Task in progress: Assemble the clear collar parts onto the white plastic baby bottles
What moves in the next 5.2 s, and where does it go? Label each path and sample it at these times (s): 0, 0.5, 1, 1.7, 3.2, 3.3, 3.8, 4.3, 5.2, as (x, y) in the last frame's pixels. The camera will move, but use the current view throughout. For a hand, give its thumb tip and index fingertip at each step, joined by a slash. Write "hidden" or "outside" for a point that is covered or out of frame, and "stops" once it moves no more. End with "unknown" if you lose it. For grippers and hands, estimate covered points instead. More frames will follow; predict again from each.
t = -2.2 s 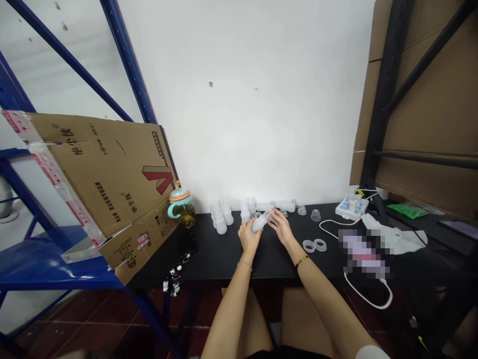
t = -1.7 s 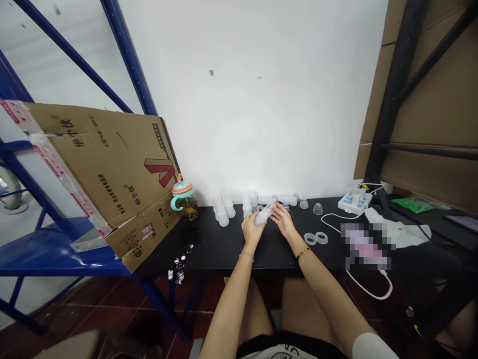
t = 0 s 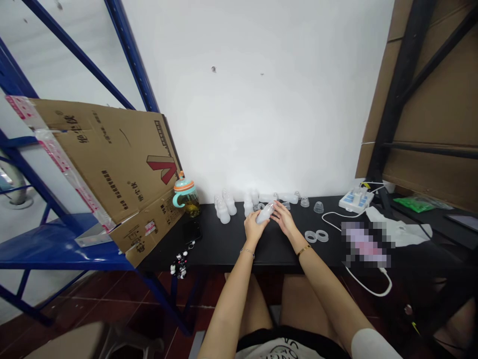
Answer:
white plastic baby bottle: (264, 214) (264, 215) (263, 216) (265, 214) (260, 209) (261, 211) (259, 209) (239, 206) (230, 209)
clear dome bottle cap: (272, 206) (273, 207) (271, 208) (271, 206) (261, 198) (261, 199) (259, 198) (240, 196) (228, 199)
left hand: (267, 220)/(262, 211) (269, 220)/(264, 213) (266, 219)/(263, 212) (268, 220)/(263, 210) (264, 213)/(259, 209) (263, 212)/(260, 210) (264, 213)/(259, 209) (243, 210)/(236, 207) (234, 218)/(228, 215)
right hand: (274, 205)/(274, 201) (275, 205)/(275, 201) (264, 215)/(273, 199) (263, 218)/(272, 200) (266, 212)/(265, 208) stops

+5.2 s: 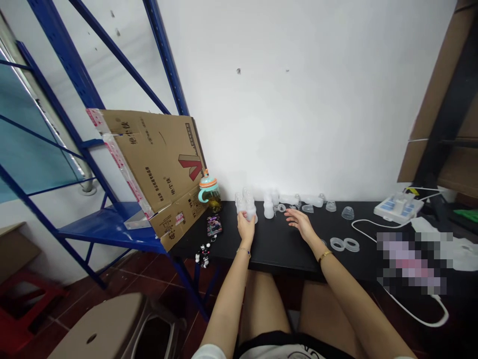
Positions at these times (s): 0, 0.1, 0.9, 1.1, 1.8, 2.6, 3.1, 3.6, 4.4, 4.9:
clear silicone nipple: hidden hidden hidden (323, 243) (323, 243) (323, 243) (320, 243) (293, 220) (289, 220) (288, 220)
left hand: (253, 216)/(248, 213) (255, 216)/(252, 216) (260, 217)/(255, 213) (259, 216)/(256, 213) (278, 220)/(280, 222) (279, 220)/(279, 223) (279, 220)/(279, 223) (288, 220)/(285, 219) (285, 222)/(285, 223) (285, 223)/(285, 222)
right hand: (288, 211)/(286, 210) (288, 211)/(286, 210) (288, 211)/(285, 212) (285, 214)/(284, 214) (284, 220)/(282, 218) (287, 220)/(284, 218) (327, 244)/(316, 238) (297, 220)/(295, 218) (289, 222)/(291, 222) (290, 223)/(292, 222)

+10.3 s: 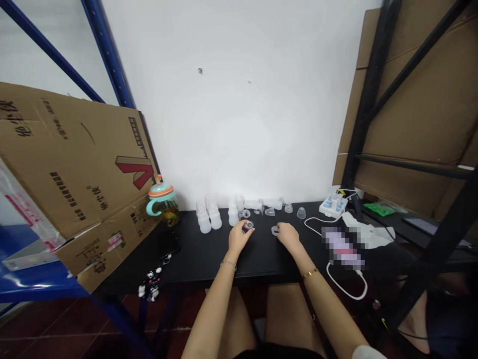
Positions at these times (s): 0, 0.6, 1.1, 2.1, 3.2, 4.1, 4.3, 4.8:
clear collar ring: (275, 230) (256, 226) (257, 217) (260, 218) (260, 218) (255, 223) stops
right hand: (281, 233)/(277, 230) (259, 228)/(256, 230) (258, 217)/(258, 220) (263, 217)/(263, 217) (263, 215)/(262, 215) (258, 219)/(255, 219) stops

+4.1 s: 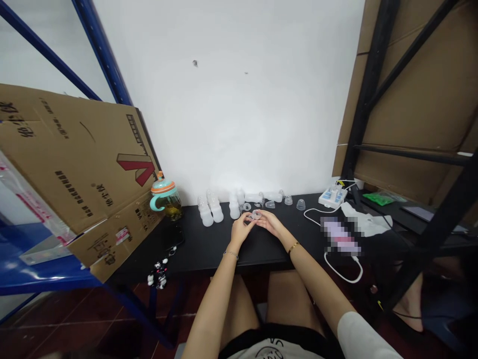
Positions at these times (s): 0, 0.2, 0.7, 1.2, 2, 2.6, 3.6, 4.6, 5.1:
right hand: (258, 211)/(256, 211) (257, 211)/(256, 213) (257, 211)/(256, 212) (257, 211)/(256, 213) (256, 212)/(254, 214) (257, 211)/(253, 217) (254, 218)/(253, 215) (254, 215)/(253, 214) (253, 220)/(252, 213)

